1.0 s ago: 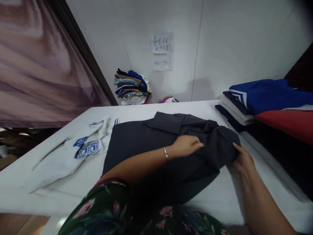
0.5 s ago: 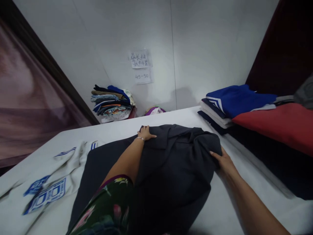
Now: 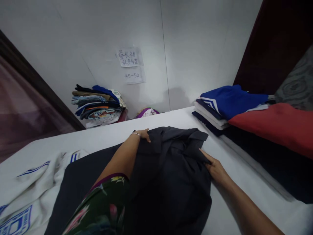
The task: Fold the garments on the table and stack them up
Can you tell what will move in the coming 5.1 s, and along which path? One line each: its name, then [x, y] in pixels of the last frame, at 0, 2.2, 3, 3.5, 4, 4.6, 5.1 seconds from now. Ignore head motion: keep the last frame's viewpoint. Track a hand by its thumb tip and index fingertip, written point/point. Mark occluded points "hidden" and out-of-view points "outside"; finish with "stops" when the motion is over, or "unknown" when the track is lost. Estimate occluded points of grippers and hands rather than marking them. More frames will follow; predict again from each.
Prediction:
dark gray blazer: [152, 180] [159, 165] [165, 170] [166, 175] [169, 179] [162, 180] [163, 166]
left hand: [150, 142]/[150, 130] [114, 125]/[107, 123] [110, 214]/[104, 204] outside/[114, 210] outside [130, 164]/[127, 154] [119, 139]/[117, 138]
right hand: [202, 163]/[198, 148] [184, 90]/[187, 89] [219, 180]/[217, 164] [219, 182]/[217, 158] [241, 201]/[230, 182] [168, 205]/[160, 186] [157, 196]/[157, 175]

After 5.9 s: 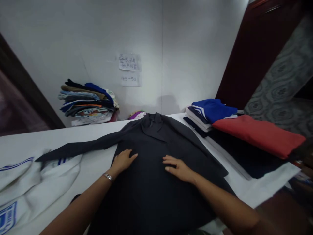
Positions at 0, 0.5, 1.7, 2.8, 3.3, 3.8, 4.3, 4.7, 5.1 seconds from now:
dark gray blazer: [156, 160] [164, 161] [162, 167] [150, 162] [150, 164] [152, 165] [152, 164] [153, 165] [156, 170]
left hand: [134, 153]/[131, 150] [135, 157]/[131, 151] [127, 168]/[123, 162] [125, 134]/[119, 137] [118, 139]/[118, 143] unknown
right hand: [167, 167]/[162, 161] [204, 138]/[204, 140] [204, 176]/[198, 173] [154, 133]/[156, 132] [154, 134]/[156, 133] [168, 156]/[169, 151] [169, 158]/[171, 148] [170, 184]/[169, 162] [173, 177]/[170, 161]

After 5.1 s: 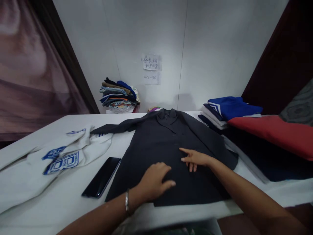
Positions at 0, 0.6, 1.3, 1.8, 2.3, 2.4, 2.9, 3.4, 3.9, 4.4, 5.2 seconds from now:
dark gray blazer: [166, 151] [162, 148] [160, 147] [160, 146] [161, 145] [161, 146] [166, 148] [168, 150] [167, 150] [168, 149] [180, 152]
left hand: [171, 180]/[169, 167] [170, 184]/[174, 185] [151, 171]/[150, 176] [160, 172]/[162, 164] [155, 166]/[156, 160] [155, 166]/[156, 159] [156, 164]/[155, 158] [157, 165]/[156, 159] [148, 159]/[146, 153] [117, 159]/[110, 155] [160, 161]/[157, 161]
right hand: [181, 160]/[180, 149] [161, 137]/[161, 128] [170, 125]/[171, 125] unknown

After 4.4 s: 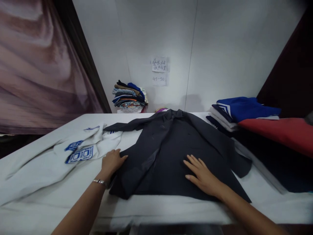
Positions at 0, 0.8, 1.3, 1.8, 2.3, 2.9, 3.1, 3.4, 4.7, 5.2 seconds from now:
dark gray blazer: [174, 149] [184, 150] [179, 152] [173, 151] [167, 149] [166, 146] [166, 146] [166, 147] [165, 145] [172, 148]
left hand: [126, 155]/[120, 151] [164, 159]/[162, 158] [183, 180]/[183, 169] [181, 177]/[180, 161] [177, 171]/[176, 158] [176, 170]/[175, 158] [168, 159]/[168, 152] [140, 118]/[138, 121] [160, 126]/[158, 123] [160, 129]/[158, 126]
right hand: [186, 176]/[183, 162] [177, 177]/[173, 165] [185, 161]/[187, 149] [182, 146]/[184, 134] [172, 130]/[175, 124] [167, 133]/[168, 127] [167, 134]/[168, 130] [166, 134]/[168, 130] [164, 134]/[166, 129] [192, 123]/[195, 120]

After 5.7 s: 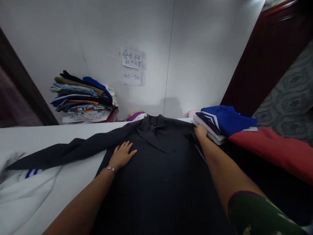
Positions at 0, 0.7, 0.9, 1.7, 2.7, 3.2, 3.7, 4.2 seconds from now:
left hand: [135, 151]/[132, 143] [135, 151]/[132, 144] [135, 151]/[132, 144] [135, 150]/[132, 143] [154, 179]/[151, 166] [153, 150]/[150, 151] [152, 130]/[150, 130] [159, 130]/[157, 130]
right hand: [192, 129]/[193, 130] [174, 132]/[176, 127] [178, 131]/[181, 128] [176, 156]/[177, 147] [183, 198]/[179, 180] [177, 203]/[172, 181] [171, 203]/[163, 185] [175, 209]/[166, 184]

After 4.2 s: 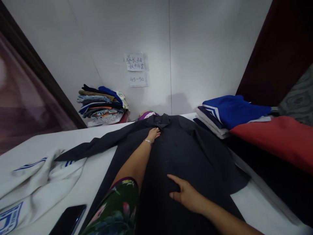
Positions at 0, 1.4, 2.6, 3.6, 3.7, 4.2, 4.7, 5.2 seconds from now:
dark gray blazer: [165, 164] [160, 174] [165, 166] [159, 174] [159, 174] [159, 177] [160, 177] [157, 182]
left hand: [161, 127]/[160, 128] [115, 176]/[113, 168] [144, 188]/[144, 176] [187, 167]/[189, 168] [188, 171]/[190, 171] [190, 169]/[196, 178] [184, 131]/[182, 130] [155, 100]/[155, 99]
right hand: [170, 197]/[165, 176] outside/[175, 228] [229, 170]/[228, 167] [214, 163]/[206, 160] [211, 164]/[199, 166] [192, 191]/[186, 174] [222, 196]/[220, 178] [203, 198]/[197, 174]

